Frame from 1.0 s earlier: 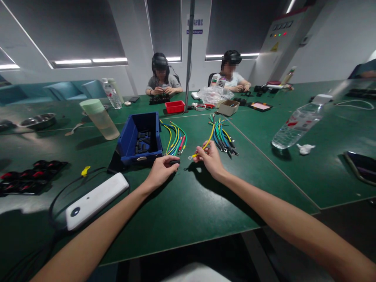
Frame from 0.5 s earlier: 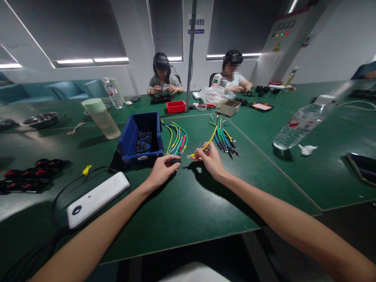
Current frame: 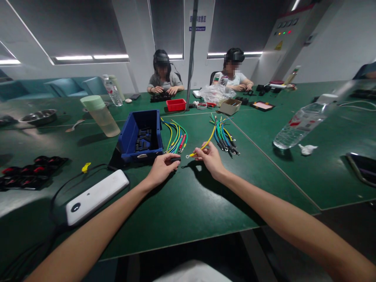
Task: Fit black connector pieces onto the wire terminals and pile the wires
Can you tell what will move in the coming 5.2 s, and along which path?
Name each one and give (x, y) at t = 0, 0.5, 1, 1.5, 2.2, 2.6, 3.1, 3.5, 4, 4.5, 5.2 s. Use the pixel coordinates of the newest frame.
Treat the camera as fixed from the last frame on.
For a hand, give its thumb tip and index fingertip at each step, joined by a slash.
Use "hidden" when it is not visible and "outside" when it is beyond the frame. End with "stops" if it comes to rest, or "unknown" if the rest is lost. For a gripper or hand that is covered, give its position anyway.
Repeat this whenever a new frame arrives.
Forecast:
right hand: (195, 148)/(202, 147) (194, 150)/(201, 149) (193, 151)/(200, 149) (193, 151)/(200, 149) (193, 151)/(200, 149) (193, 151)/(200, 149) (193, 151)/(200, 149) (192, 153)/(199, 150) (192, 153)/(199, 150) (192, 153)/(199, 150) (190, 155)/(198, 152)

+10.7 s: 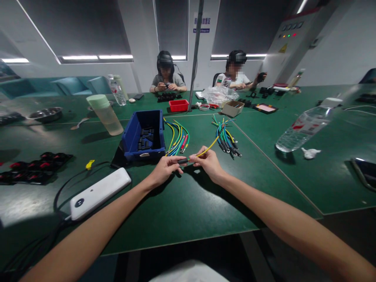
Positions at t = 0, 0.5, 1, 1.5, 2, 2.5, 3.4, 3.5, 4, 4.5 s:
left hand: (182, 166)/(187, 159) (183, 167)/(187, 159) (183, 168)/(188, 159) (184, 168)/(189, 159) (184, 168)/(189, 159) (185, 167)/(190, 162) (186, 167)/(188, 161) (186, 167)/(188, 162) (187, 166)/(186, 168) (187, 166)/(186, 172)
right hand: (191, 157)/(198, 156) (190, 157)/(198, 156) (190, 158)/(197, 157) (189, 160)/(197, 158) (189, 160)/(196, 158) (188, 160)/(196, 158) (188, 161)/(193, 152) (188, 161)/(193, 151) (189, 160)/(192, 144) (193, 156)/(200, 138)

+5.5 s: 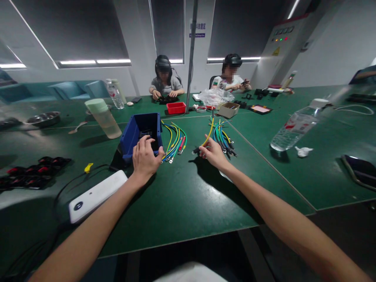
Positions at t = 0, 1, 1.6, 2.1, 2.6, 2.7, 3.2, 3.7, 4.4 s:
yellow wire with ring terminal: (210, 135) (216, 131) (220, 130) (221, 131) (222, 132) (222, 132) (224, 132) stops
black connector sleeve: (197, 150) (211, 147) (217, 146) hidden hidden hidden hidden hidden hidden
left hand: (161, 149)/(155, 142) (164, 149)/(154, 156) stops
right hand: (200, 148)/(203, 136) (212, 144)/(211, 141) (220, 145)/(218, 146) unknown

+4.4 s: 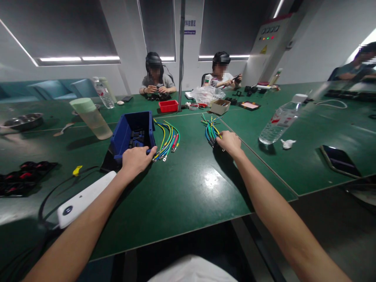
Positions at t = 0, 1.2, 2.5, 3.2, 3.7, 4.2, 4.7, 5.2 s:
black connector sleeve: hidden hidden (147, 145) (166, 163) (169, 164) stops
left hand: (156, 148)/(148, 155) (156, 148)/(147, 154) (152, 146)/(150, 143) (169, 165)/(171, 163) (171, 166)/(173, 164) stops
right hand: (218, 138)/(221, 136) (213, 132)/(216, 130) (193, 144)/(194, 146) (185, 139)/(185, 138) (178, 142)/(179, 142) (181, 141)/(188, 143) (185, 140)/(189, 142) (184, 136)/(186, 138)

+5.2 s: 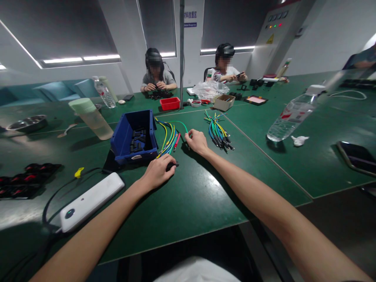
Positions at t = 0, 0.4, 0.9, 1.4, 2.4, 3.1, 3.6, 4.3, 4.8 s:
black connector sleeve: (174, 164) (174, 165) (173, 164) (173, 167) (168, 158) stops
green wire with ring terminal: (183, 125) (179, 125) (178, 124) (180, 123) (194, 120) (203, 126) (202, 127) (202, 126) (205, 125)
left hand: (174, 167)/(176, 166) (174, 167)/(176, 166) (173, 166)/(177, 165) (173, 169)/(176, 166) (170, 161)/(171, 158) stops
right hand: (187, 135)/(189, 137) (182, 136)/(185, 138) (182, 136)/(185, 138) (184, 136)/(186, 140) (190, 139)/(193, 142) (191, 140)/(193, 143) (189, 142)/(194, 143) stops

